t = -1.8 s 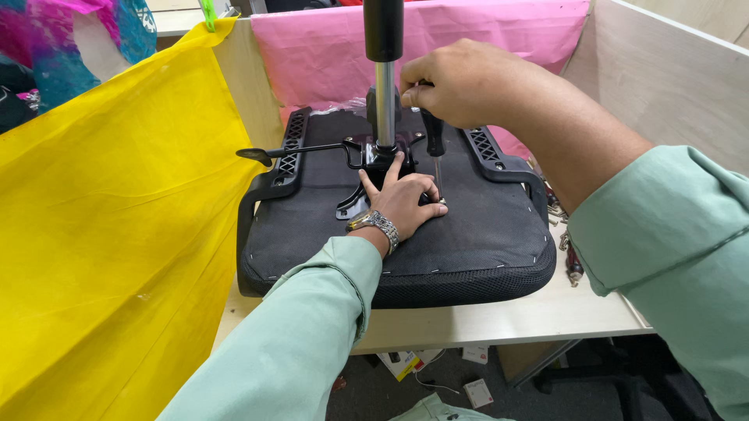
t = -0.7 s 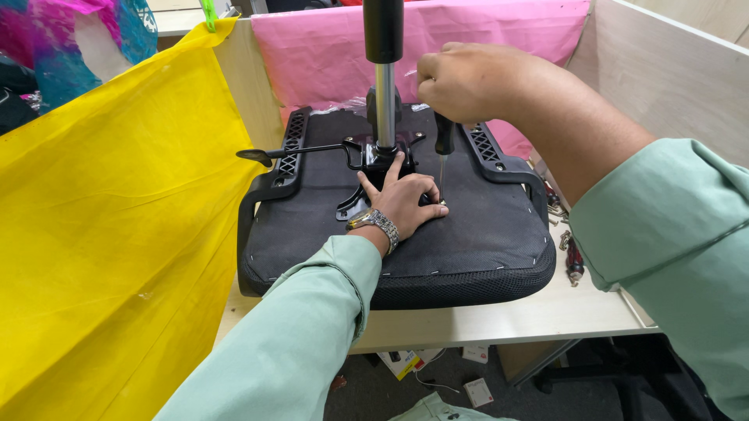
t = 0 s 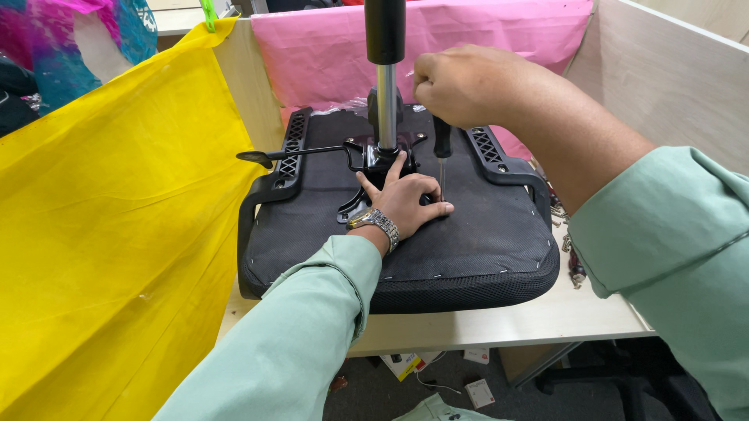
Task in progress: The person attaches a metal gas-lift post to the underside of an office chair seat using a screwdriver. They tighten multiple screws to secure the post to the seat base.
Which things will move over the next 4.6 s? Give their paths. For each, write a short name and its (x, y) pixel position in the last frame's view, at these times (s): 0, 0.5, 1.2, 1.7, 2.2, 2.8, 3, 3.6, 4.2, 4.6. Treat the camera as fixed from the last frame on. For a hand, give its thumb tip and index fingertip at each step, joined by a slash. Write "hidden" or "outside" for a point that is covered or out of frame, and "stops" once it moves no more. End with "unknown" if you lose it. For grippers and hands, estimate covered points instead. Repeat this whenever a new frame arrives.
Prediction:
right hand: (420, 82)/(420, 80) (431, 81)/(433, 72) (429, 81)/(429, 79) (431, 84)/(435, 89) (428, 76)/(448, 85) (424, 81)/(441, 83) (425, 91)/(424, 77) (437, 84)/(474, 96) (433, 87)/(452, 90) (433, 91)/(425, 84)

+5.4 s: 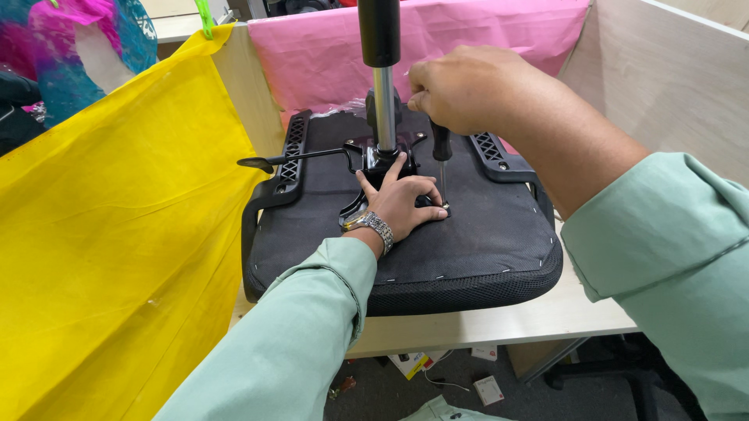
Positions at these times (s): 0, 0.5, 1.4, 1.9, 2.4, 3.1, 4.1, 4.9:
right hand: (417, 101)/(426, 94) (410, 89)/(415, 81) (420, 99)/(444, 93) (412, 106)/(424, 98) (418, 91)/(419, 87) (418, 95)/(409, 89) (415, 104)/(445, 97) (404, 93)/(412, 87)

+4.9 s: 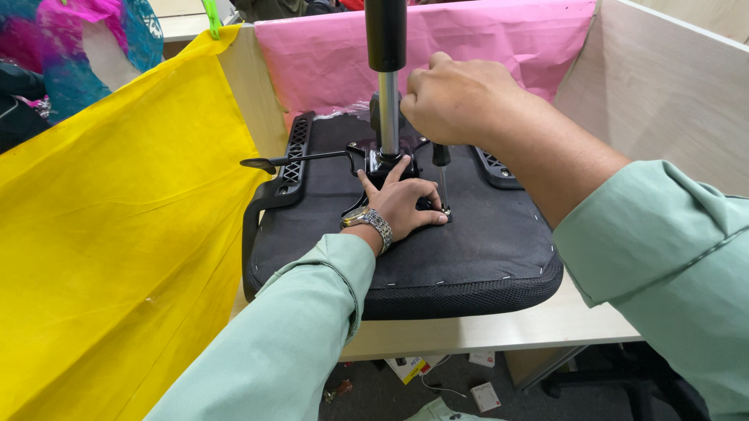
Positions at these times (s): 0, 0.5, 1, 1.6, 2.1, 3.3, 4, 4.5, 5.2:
right hand: (409, 97)/(417, 92) (415, 102)/(440, 103) (421, 106)/(441, 110) (428, 115)/(434, 115) (413, 112)/(413, 106) (422, 109)/(440, 97) (415, 119)/(431, 98) (434, 109)/(430, 105) (416, 107)/(411, 102)

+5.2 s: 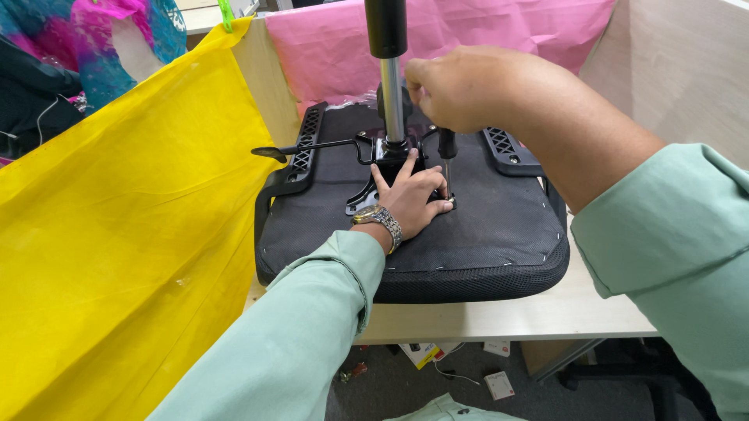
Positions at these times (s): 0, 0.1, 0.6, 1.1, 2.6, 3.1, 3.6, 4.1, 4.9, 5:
black-handled screwdriver: (447, 146) (449, 144) (448, 147) (447, 147) (457, 146) (467, 150) (460, 154) (463, 145) (459, 154) (459, 151)
left hand: (450, 210)/(443, 201) (449, 209)/(443, 201) (450, 211)/(443, 202) (450, 212)/(443, 202) (437, 229)/(438, 200) (435, 233)/(427, 195) (425, 236)/(418, 198) (430, 228)/(423, 191) (425, 220)/(426, 192) (423, 219)/(426, 192)
right hand: (418, 95)/(414, 90) (424, 95)/(435, 85) (427, 97)/(427, 97) (424, 95)/(436, 83) (439, 89)/(439, 85) (444, 91)/(462, 77) (436, 112)/(451, 97) (445, 94)/(444, 89) (440, 100)/(443, 97) (432, 102)/(447, 94)

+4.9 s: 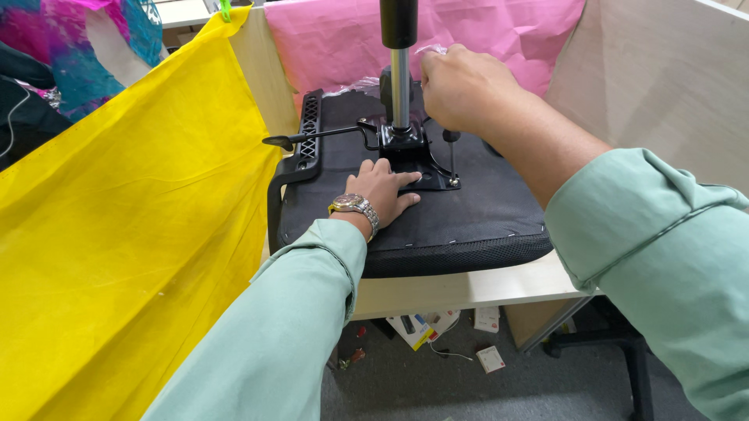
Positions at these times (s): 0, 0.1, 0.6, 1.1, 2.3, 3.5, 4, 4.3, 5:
black-handled screwdriver: (451, 134) (450, 132) (453, 133) (457, 137) (447, 137) (433, 100) (446, 94) (454, 114) (470, 157)
left hand: (419, 201)/(419, 175) (417, 200)/(418, 175) (414, 195)/(418, 173) (413, 196)/(416, 177) (456, 195)/(439, 188) (452, 199)/(444, 176) (448, 205)/(443, 190) (461, 196)/(453, 172) (451, 196)/(445, 188)
right hand: (432, 83)/(434, 80) (425, 84)/(437, 78) (433, 82)/(436, 75) (439, 82)/(446, 81) (422, 93)/(415, 76) (422, 105)/(428, 86) (431, 94)/(434, 65) (437, 106)/(439, 71) (448, 88)/(447, 54)

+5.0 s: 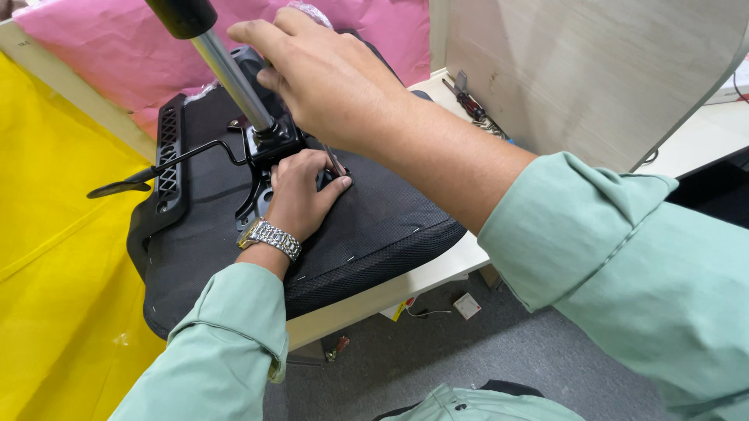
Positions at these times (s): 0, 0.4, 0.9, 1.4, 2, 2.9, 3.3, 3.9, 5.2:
black-handled screwdriver: (329, 153) hidden hidden hidden hidden (299, 135) (304, 123) (298, 124) (319, 117)
right hand: (263, 74)/(237, 29) (262, 80)/(244, 31) (265, 71)/(248, 19) (266, 70)/(261, 32) (259, 76)/(227, 18) (244, 96)/(249, 63) (249, 79)/(245, 57) (257, 96)/(238, 54) (265, 64)/(289, 41)

